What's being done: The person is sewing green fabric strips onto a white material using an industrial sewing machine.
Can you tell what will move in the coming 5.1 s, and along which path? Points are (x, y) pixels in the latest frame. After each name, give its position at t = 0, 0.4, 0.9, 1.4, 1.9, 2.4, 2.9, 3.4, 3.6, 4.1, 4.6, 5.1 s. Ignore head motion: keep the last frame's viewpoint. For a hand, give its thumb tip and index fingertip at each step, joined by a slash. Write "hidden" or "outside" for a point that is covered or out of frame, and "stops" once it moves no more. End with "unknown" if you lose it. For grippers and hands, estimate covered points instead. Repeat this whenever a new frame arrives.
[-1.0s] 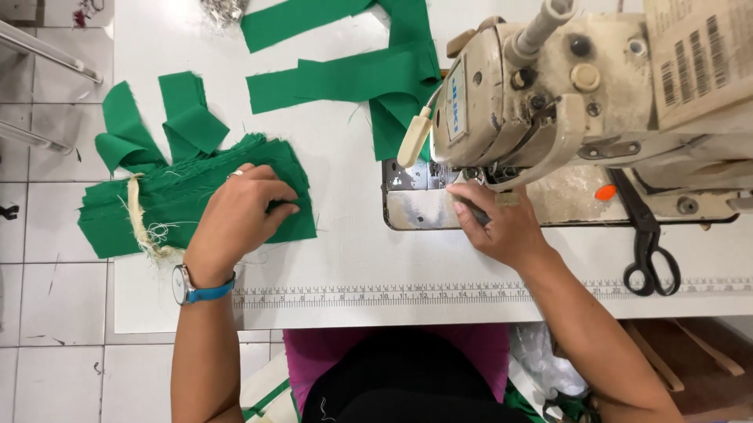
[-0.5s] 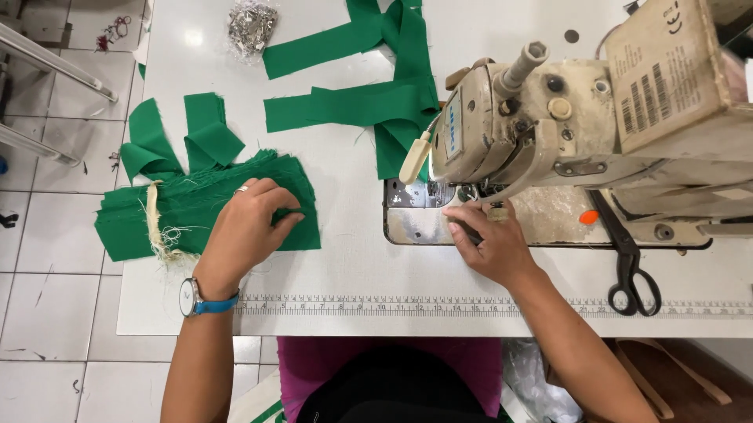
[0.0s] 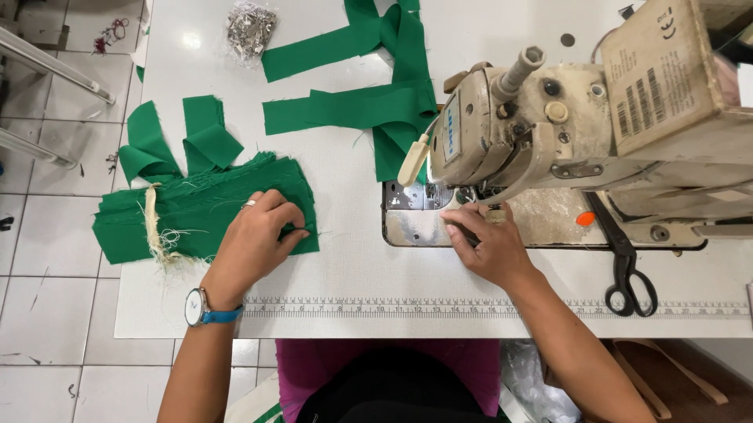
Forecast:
green fabric strip: (218, 223) (359, 325) (446, 300) (445, 296) (445, 293) (448, 297) (439, 290) (413, 298) (414, 295) (422, 284) (412, 271) (408, 269)
small dark thread snips: (467, 235) (463, 236) (479, 240) (479, 242) (479, 237) (481, 245) hidden hidden hidden hidden hidden hidden
left hand: (300, 236)/(298, 228) (374, 297)/(369, 281) (434, 229)/(436, 225) (429, 229)/(431, 223) (426, 224)/(436, 217) (425, 229)/(432, 229) (417, 228)/(428, 212) (409, 244)/(428, 221) (412, 239)/(425, 235) (421, 250)/(426, 221) (425, 235)/(432, 204) (422, 231)/(429, 199)
right hand: (450, 226)/(440, 219) (442, 234)/(435, 222) (450, 227)/(448, 216) (448, 236)/(444, 225) (449, 226)/(447, 216) (456, 239)/(450, 235) (450, 240)/(438, 238) (413, 272)/(407, 273) (419, 265)/(413, 266) (426, 250)/(420, 248) (438, 241)/(426, 223) (434, 241)/(422, 224)

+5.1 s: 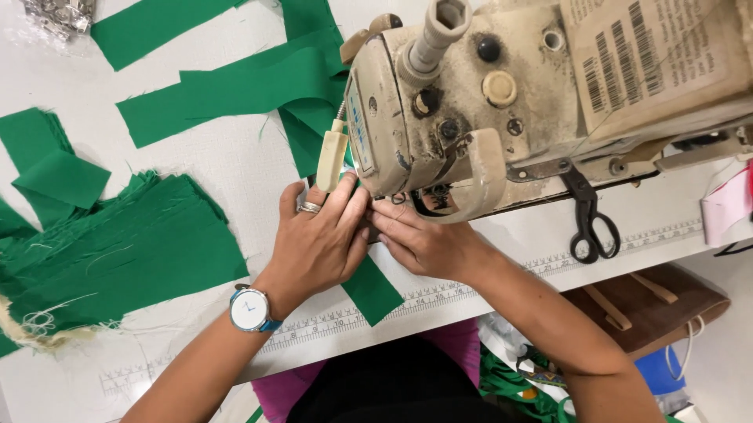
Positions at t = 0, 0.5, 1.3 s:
green fabric strip: (359, 275) (357, 269) (347, 256)
left hand: (366, 226)/(367, 186) (360, 234)/(362, 207) (343, 217)/(353, 196)
right hand: (383, 234)/(366, 217) (381, 232)/(360, 207) (374, 227)/(355, 195)

